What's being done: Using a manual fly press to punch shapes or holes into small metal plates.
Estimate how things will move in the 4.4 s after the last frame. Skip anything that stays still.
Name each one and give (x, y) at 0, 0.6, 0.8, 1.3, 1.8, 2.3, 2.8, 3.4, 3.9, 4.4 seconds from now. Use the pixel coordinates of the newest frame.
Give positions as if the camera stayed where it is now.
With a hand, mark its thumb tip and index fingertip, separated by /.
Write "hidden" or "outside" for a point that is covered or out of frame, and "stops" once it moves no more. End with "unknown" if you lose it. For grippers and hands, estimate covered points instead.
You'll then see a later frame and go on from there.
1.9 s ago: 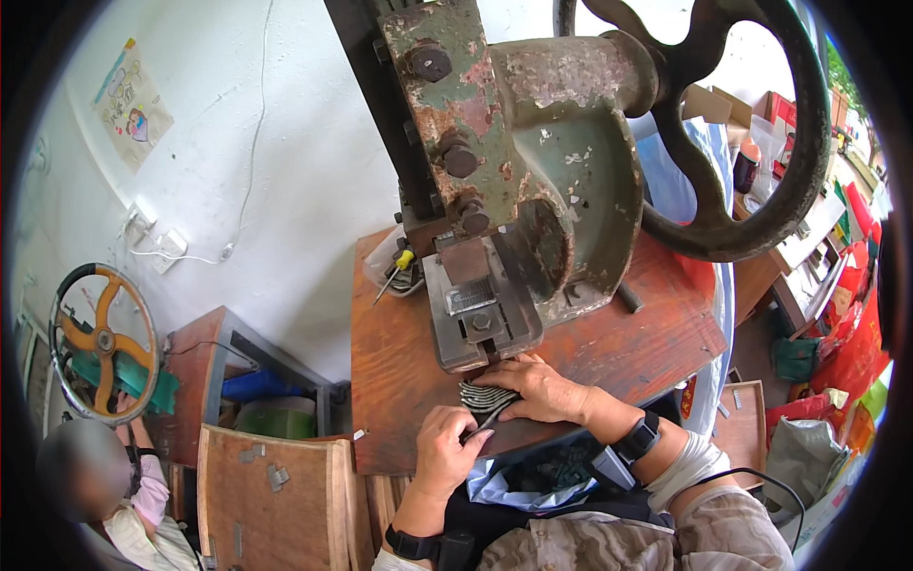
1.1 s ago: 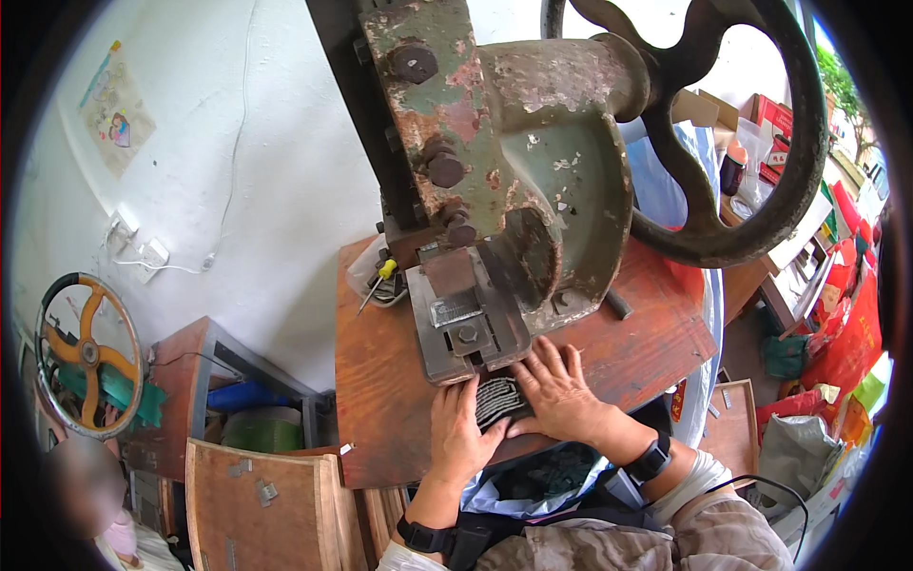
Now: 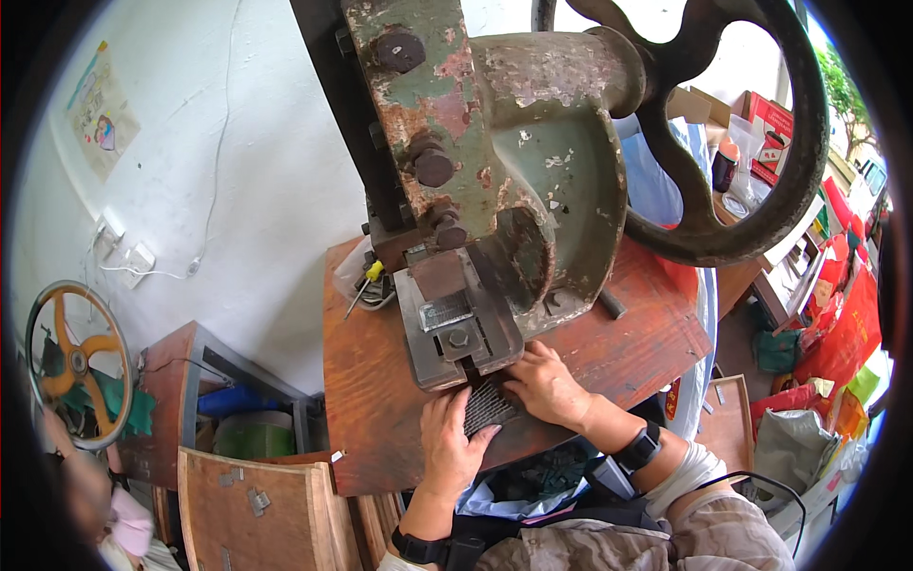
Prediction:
stack of small metal plates: (488, 407) (488, 408) (486, 410) (484, 413) (490, 415) (412, 323) (440, 310) (451, 309) stops
left hand: (493, 428)/(469, 388) (494, 429)/(470, 391) (490, 430)/(468, 393) (485, 433)/(466, 399) (488, 436)/(472, 403) (425, 335)/(395, 319) (420, 305)/(420, 289) (420, 305)/(421, 275) (427, 304)/(425, 278) (428, 308)/(425, 278)
right hand: (512, 384)/(499, 365) (517, 420)/(492, 374) (508, 432)/(495, 369) (501, 424)/(477, 382) (500, 432)/(482, 389) (509, 427)/(497, 403) (507, 427)/(494, 404) (462, 321)/(478, 284) (463, 324)/(477, 275) (469, 316)/(473, 274)

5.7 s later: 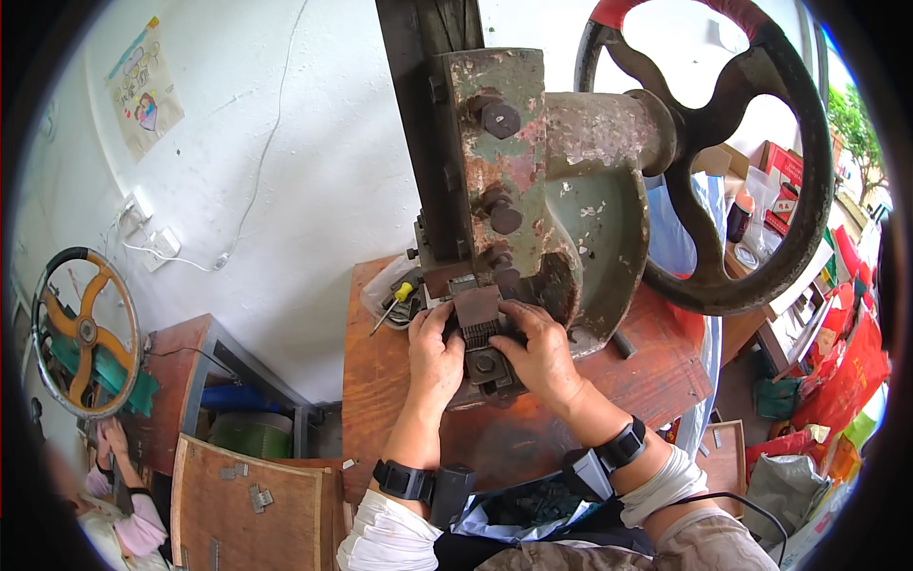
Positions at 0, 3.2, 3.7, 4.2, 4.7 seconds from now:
stack of small metal plates: (479, 334) (433, 447) (493, 446) (473, 454) (541, 511)
left hand: (453, 336)/(455, 304) (450, 458)/(424, 434) (499, 466)/(460, 419) (475, 445)/(480, 440) (523, 516)/(509, 500)
right hand: (497, 340)/(500, 310) (705, 390)/(700, 363) (514, 466)/(497, 418) (555, 429)/(554, 402) (561, 425)/(558, 410)

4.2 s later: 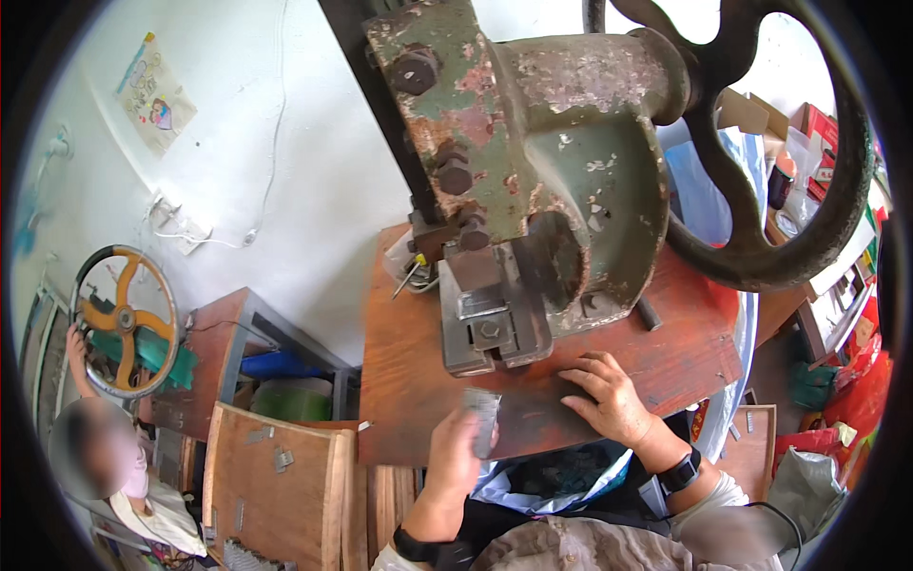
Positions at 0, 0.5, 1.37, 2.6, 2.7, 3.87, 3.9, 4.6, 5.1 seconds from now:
stack of small metal plates: (481, 420) (549, 485) hidden hidden hidden hidden hidden hidden hidden
stack of small metal plates: hidden hidden (240, 549) (236, 476) (319, 432) (502, 397) (502, 397) (500, 400) (500, 405)
left hand: (482, 411)/(490, 406) (529, 488)/(520, 469) (247, 560)/(233, 540) (240, 489)/(228, 469) (325, 458)/(314, 426) (507, 422)/(492, 379) (507, 421)/(493, 381) (512, 424)/(491, 378) (503, 424)/(490, 385)
right hand: (569, 399)/(569, 370) (578, 395)/(574, 379) (614, 363)/(606, 356) (569, 389)/(565, 381) (575, 393)/(572, 386) (538, 412)/(537, 395) (538, 409)/(538, 393) (519, 416)/(509, 364) (518, 416)/(503, 374)

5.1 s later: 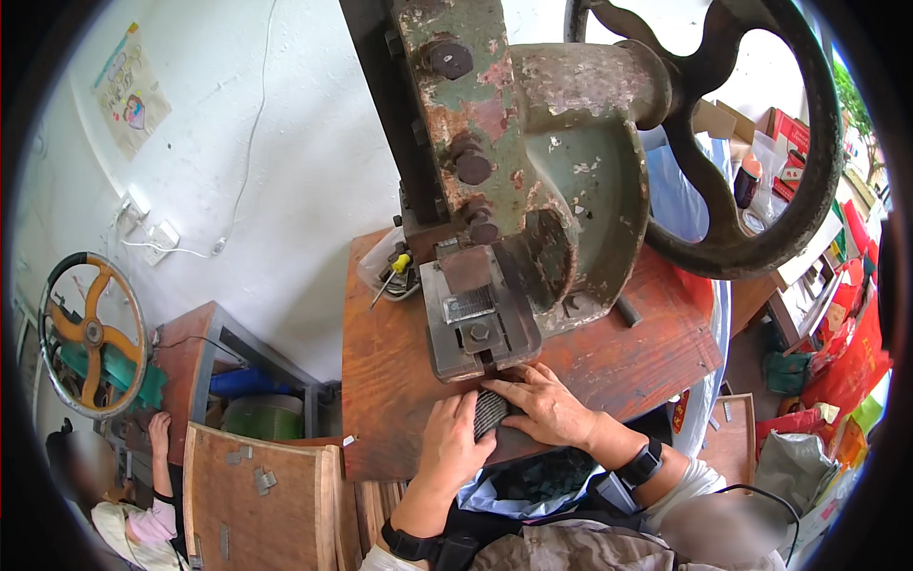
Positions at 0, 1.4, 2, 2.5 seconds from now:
stack of small metal plates: (489, 411) (472, 302) (481, 300) (485, 296)
left hand: (493, 430)/(478, 392) (444, 300)/(446, 270) (452, 304)/(453, 271) (456, 301)/(453, 271)
right hand: (508, 421)/(490, 380) (484, 313)/(505, 290) (495, 308)/(506, 283) (480, 313)/(494, 268)

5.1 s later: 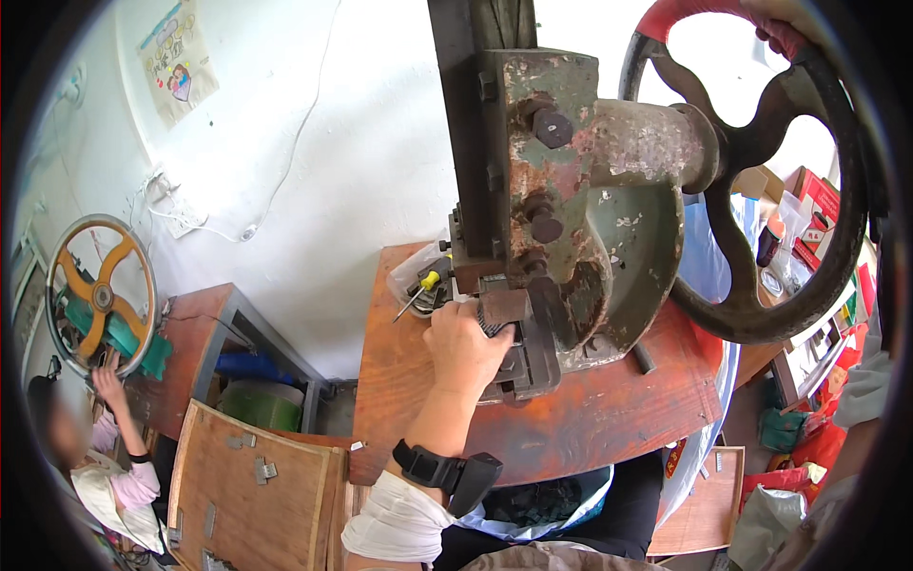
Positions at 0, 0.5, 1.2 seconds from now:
stack of small metal plates: (491, 324) (484, 439) (517, 432)
left hand: (514, 322)/(490, 307) (487, 457)/(469, 424) (522, 449)/(503, 418)
right hand: (775, 4)/outside (602, 496)/(590, 459) (547, 447)/(553, 400)

